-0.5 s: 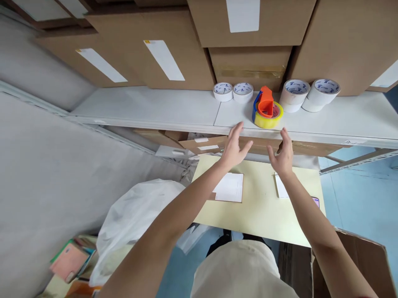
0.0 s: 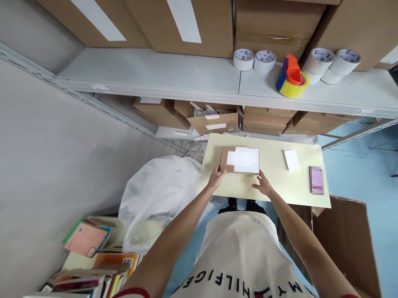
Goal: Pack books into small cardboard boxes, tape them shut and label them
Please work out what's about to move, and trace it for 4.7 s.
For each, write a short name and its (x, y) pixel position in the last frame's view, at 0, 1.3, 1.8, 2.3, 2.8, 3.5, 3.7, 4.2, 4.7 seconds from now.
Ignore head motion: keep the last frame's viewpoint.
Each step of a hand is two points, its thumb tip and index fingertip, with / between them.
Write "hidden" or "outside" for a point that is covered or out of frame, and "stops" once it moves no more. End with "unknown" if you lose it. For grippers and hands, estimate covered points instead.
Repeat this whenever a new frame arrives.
small taped cardboard box: (240, 160) (251, 171) stops
white adhesive label: (291, 159) (291, 159) (291, 159) (291, 159) (290, 159) (296, 153) (292, 151) (287, 152) (287, 152)
right hand: (252, 184)/(255, 168) (266, 180)/(272, 168) (284, 175)/(283, 166) (290, 169)/(284, 162) (292, 168)/(287, 170) (293, 168)/(297, 156) (295, 161)/(291, 160) (291, 160)/(289, 162) (296, 161)/(293, 164)

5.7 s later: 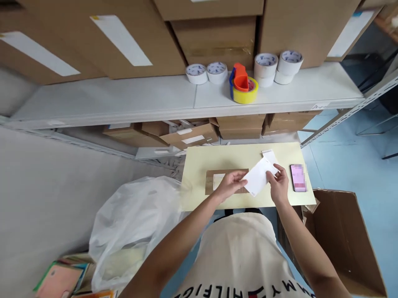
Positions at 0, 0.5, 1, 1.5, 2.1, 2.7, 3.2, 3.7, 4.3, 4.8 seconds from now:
white adhesive label: (259, 175) (232, 204) (217, 224) (202, 233) (203, 217) (223, 198) (217, 181) (181, 194) (175, 192) (188, 186)
white label backing paper: hidden hidden hidden hidden hidden (194, 214) (149, 190) (124, 135) hidden hidden
left hand: (251, 178)/(250, 175) (215, 221)/(218, 216) (194, 241)/(200, 233) (195, 250)/(202, 244) (210, 233)/(209, 236) (183, 215)/(181, 220) (151, 201)/(148, 203) (137, 145)/(140, 139) (174, 212)/(174, 204) (180, 192)/(185, 195)
right hand: (267, 171)/(272, 165) (219, 221)/(215, 216) (209, 237)/(204, 232) (205, 246)/(207, 240) (213, 230)/(216, 228) (236, 196)/(241, 199) (218, 191)/(224, 192) (185, 198)/(192, 200) (177, 197)/(184, 197) (203, 200)/(207, 185)

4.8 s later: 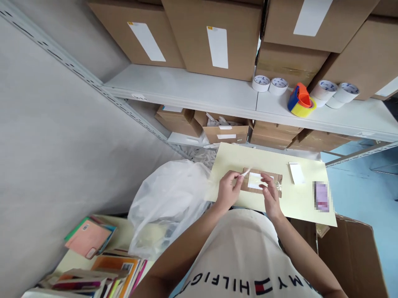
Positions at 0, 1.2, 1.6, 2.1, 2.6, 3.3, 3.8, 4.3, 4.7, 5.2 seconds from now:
small taped cardboard box: (261, 182) (261, 182) (261, 182) (261, 182) (261, 182) (262, 187) (300, 223) (374, 292) (380, 294) (397, 284)
white adhesive label: (246, 173) (262, 181) (260, 181) (260, 180) (261, 180) (262, 187) (301, 224) (375, 291) (382, 295) outside
left hand: (242, 176)/(242, 180) (251, 181)/(248, 182) (251, 182)/(248, 183) (258, 185)/(257, 174) (262, 203)/(260, 183) (253, 186)/(245, 174) (288, 210)/(282, 192) (367, 267)/(357, 243) (370, 271)/(363, 253) (352, 253)/(350, 236)
right hand: (264, 187)/(260, 176) (272, 183)/(269, 181) (268, 184)/(266, 181) (263, 188)/(263, 177) (259, 201)/(260, 183) (273, 196)/(285, 187) (319, 243)/(317, 235) unknown

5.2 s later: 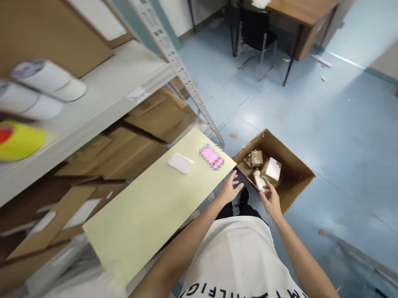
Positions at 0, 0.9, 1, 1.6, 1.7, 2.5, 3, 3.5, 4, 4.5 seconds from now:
left hand: (241, 185)/(237, 172) outside outside outside unknown
right hand: (260, 192)/(264, 182) outside outside outside outside outside outside outside outside/(76, 288) (37, 283)/(69, 254)

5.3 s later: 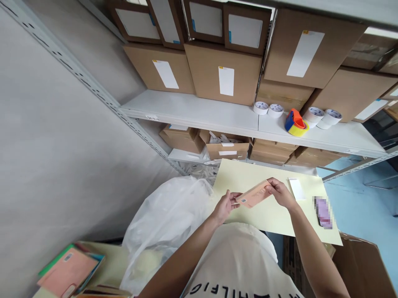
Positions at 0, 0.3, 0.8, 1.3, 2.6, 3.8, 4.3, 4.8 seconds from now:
small pink book with picture cover: (254, 195) (253, 192) (254, 195) (255, 205) (274, 206) (234, 191) (230, 184) (230, 174)
left hand: (236, 193)/(242, 196) (243, 199)/(241, 205) (242, 204)/(242, 201) (241, 208)/(245, 208) (265, 206)/(262, 206) (232, 200)/(231, 195) (226, 195)/(225, 188) (224, 187)/(225, 179)
right hand: (265, 186)/(263, 187) (265, 183)/(263, 179) (270, 185)/(267, 181) (264, 191)/(263, 185) (288, 216)/(281, 201) (240, 197)/(239, 193) (236, 196)/(237, 189) (235, 185)/(233, 182)

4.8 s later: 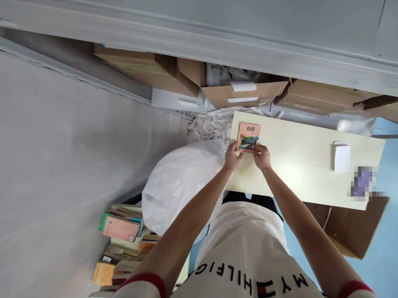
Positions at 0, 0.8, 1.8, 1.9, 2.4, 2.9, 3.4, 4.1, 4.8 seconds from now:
orange and blue tape dispenser with yellow tape: outside outside outside outside outside (319, 169) (317, 163) (319, 166) (319, 166)
left hand: (240, 153)/(241, 142) (242, 159)/(240, 146) outside outside outside/(387, 163) (326, 175)/(314, 171) (323, 171)/(318, 168) (303, 196)/(292, 186) (193, 219)/(188, 213)
right hand: (255, 151)/(251, 146) (262, 162)/(265, 153) outside outside outside (329, 183)/(328, 175) (324, 175)/(323, 169) (322, 191)/(322, 182) (212, 213)/(205, 206)

